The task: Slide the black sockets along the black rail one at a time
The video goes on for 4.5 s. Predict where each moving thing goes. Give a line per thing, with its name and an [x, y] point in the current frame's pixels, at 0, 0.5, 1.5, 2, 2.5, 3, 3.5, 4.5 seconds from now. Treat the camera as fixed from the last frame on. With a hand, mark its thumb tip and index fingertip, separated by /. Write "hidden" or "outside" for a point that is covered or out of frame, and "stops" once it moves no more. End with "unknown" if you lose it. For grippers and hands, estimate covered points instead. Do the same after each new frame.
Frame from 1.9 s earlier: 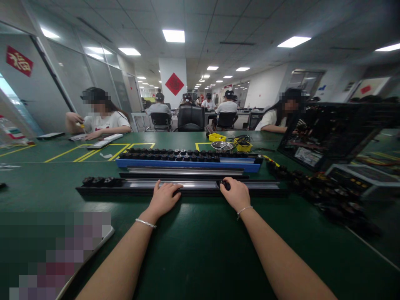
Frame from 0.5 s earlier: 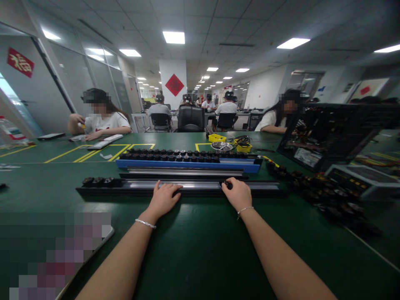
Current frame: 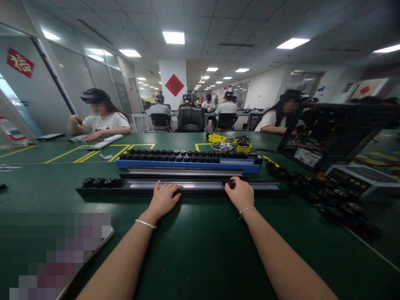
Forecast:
black socket: [231, 184] [233, 185] [235, 184] [236, 184] [238, 184] [238, 184] [239, 184] [242, 183]
right hand: [227, 184]/[230, 181] [229, 183]/[232, 183] [231, 183]/[233, 182] [233, 183]/[235, 183] [236, 183]/[238, 183] [235, 183]/[238, 181] [237, 184]/[239, 179] [241, 185]/[241, 178]

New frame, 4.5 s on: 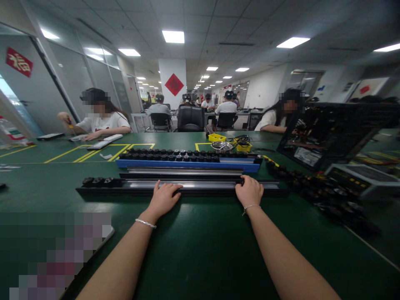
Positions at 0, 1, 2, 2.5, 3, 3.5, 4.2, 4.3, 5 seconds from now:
black socket: [242, 182] [245, 182] [246, 185] [249, 184] [251, 184] [255, 185] [260, 185] [261, 185] [264, 185]
right hand: [241, 185]/[241, 178] [245, 184]/[246, 176] [257, 188]/[248, 185] [259, 187]/[250, 185] [262, 188]/[253, 186] [265, 189]/[256, 186] [270, 190]/[261, 186] [271, 191]/[261, 186] [273, 191]/[264, 185]

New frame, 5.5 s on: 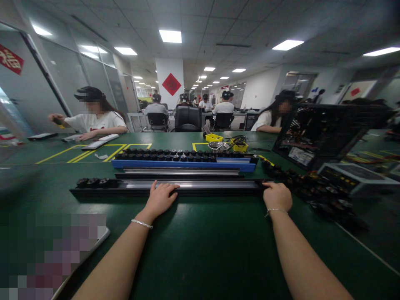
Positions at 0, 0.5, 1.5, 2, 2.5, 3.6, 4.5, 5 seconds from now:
black socket: [262, 184] [267, 185] [271, 186] [273, 186] [275, 186] [286, 185] hidden hidden
right hand: [271, 191]/[263, 184] [274, 192]/[268, 184] [276, 193]/[273, 184] [276, 193]/[276, 184] [277, 193]/[276, 184] [278, 184]/[287, 182] unknown

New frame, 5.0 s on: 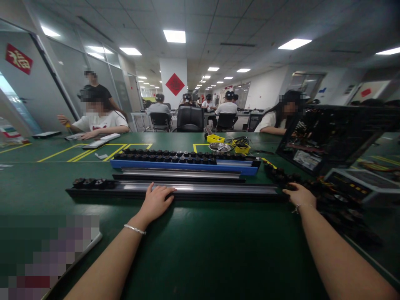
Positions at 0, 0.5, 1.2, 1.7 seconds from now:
left hand: [172, 196]/[175, 191] [172, 193]/[174, 187] [108, 180]/[99, 178] [106, 184]/[98, 183]

